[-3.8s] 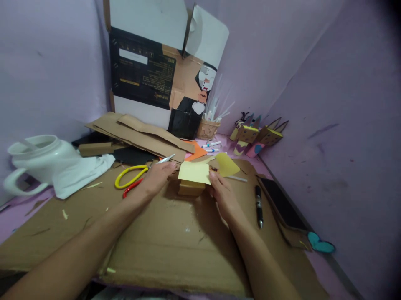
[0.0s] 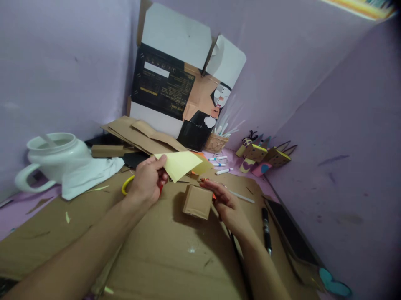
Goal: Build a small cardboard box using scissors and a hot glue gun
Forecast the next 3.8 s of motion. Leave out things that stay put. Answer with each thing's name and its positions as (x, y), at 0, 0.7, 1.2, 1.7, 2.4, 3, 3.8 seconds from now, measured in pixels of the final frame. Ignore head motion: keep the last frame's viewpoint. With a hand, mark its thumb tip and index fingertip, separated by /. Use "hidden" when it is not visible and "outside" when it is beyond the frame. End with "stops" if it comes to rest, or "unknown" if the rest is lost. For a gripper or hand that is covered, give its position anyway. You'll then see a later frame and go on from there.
small cardboard box: (197, 203) (197, 211) (201, 221) stops
yellow paper sheet: (181, 165) (188, 173) (206, 182) (213, 178) (205, 187) stops
left hand: (168, 157)/(166, 160) (182, 167)/(178, 170) (202, 180)/(196, 183) (206, 189)/(191, 194) (192, 199)/(181, 206) (195, 200)/(189, 203) (193, 200)/(189, 206)
right hand: (218, 210)/(205, 184) (198, 218)/(199, 201) (221, 205)/(214, 201) (222, 196)/(227, 211) (207, 208)/(221, 220) (204, 209)/(216, 221) (204, 208)/(213, 220)

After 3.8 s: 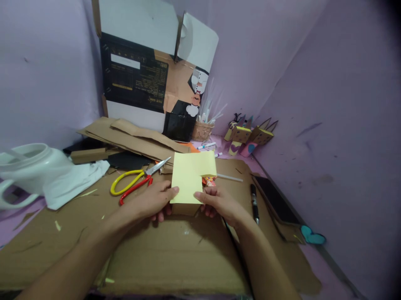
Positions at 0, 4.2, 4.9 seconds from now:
small cardboard box: (185, 208) (205, 190) (204, 192)
yellow paper sheet: (189, 176) (167, 175) (167, 175)
right hand: (191, 194)/(201, 203) (198, 190)/(196, 177) (197, 188)/(196, 178)

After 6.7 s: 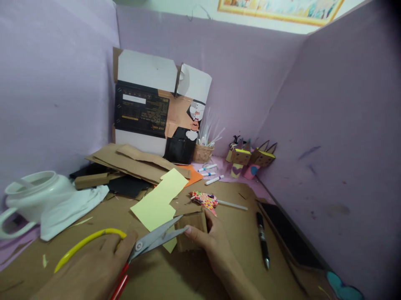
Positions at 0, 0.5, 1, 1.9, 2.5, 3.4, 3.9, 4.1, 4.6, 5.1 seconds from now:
small cardboard box: (191, 231) (190, 225) (189, 216) (186, 217) (190, 218) (193, 220) stops
right hand: (185, 226)/(188, 208) (183, 230)/(191, 206) (187, 233)/(195, 202) (187, 227)/(196, 195) (196, 224)/(192, 223) (191, 229)/(195, 198) (190, 234)/(191, 202) (191, 233)/(190, 203) (193, 232)/(191, 203) (194, 231)/(194, 203)

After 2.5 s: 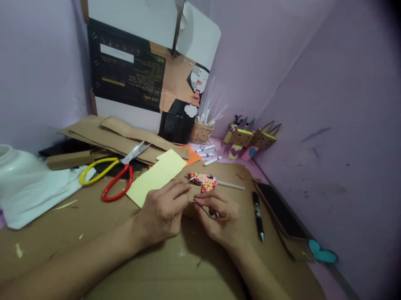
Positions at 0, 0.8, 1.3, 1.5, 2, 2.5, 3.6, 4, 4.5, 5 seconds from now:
right hand: (198, 206)/(195, 206) (192, 211)/(197, 180) (191, 215)/(192, 184) (192, 215)/(191, 185) (194, 214)/(192, 185) (195, 213)/(195, 185) (205, 214)/(204, 179) (202, 204)/(203, 207) (201, 204)/(200, 211) (203, 205)/(206, 215)

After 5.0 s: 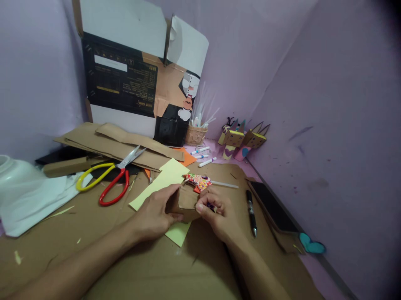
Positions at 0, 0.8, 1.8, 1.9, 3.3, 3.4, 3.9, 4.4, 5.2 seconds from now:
small cardboard box: (185, 203) (184, 202) (164, 182) (162, 181) (159, 177) stops
left hand: (183, 215)/(188, 194) (188, 204)/(185, 188) (167, 186)/(155, 168) (165, 185)/(154, 168) stops
right hand: (197, 204)/(199, 214) (189, 207)/(191, 183) (194, 195)/(205, 197) (198, 190)/(203, 192) (199, 200)/(194, 190) (198, 200)/(194, 190) (196, 200)/(193, 198) (193, 204)/(192, 203) (201, 198)/(201, 200)

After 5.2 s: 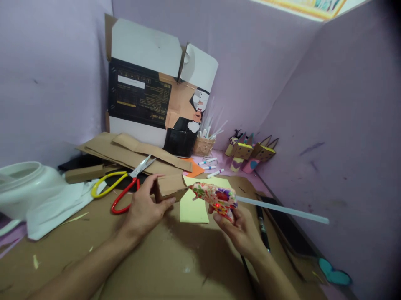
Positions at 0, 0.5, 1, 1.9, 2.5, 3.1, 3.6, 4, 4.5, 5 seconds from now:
small cardboard box: (171, 187) (175, 191) (178, 194) (178, 195) (178, 195) (175, 192) (172, 189) (171, 188) (176, 198) (175, 201)
colorful patterned hot glue gun: (215, 197) (216, 195) (214, 196) (216, 195) (216, 194) (215, 196) (213, 198) (212, 199) (222, 185) (190, 185)
left hand: (173, 196)/(164, 176) (169, 199)/(171, 179) (164, 202)/(178, 184) (170, 205)/(177, 184) (173, 204)/(175, 184) (171, 201)/(171, 181) (170, 197)/(168, 177) (169, 197)/(167, 176) (175, 201)/(173, 177) (169, 206)/(173, 179)
right hand: (213, 212)/(211, 213) (215, 211)/(214, 212) (213, 211)/(212, 211) (215, 209)/(214, 212) (215, 210)/(217, 213) (213, 212)/(215, 214) (212, 214)/(213, 214) (211, 215)/(212, 215) (220, 196)/(218, 199) (184, 197)/(186, 200)

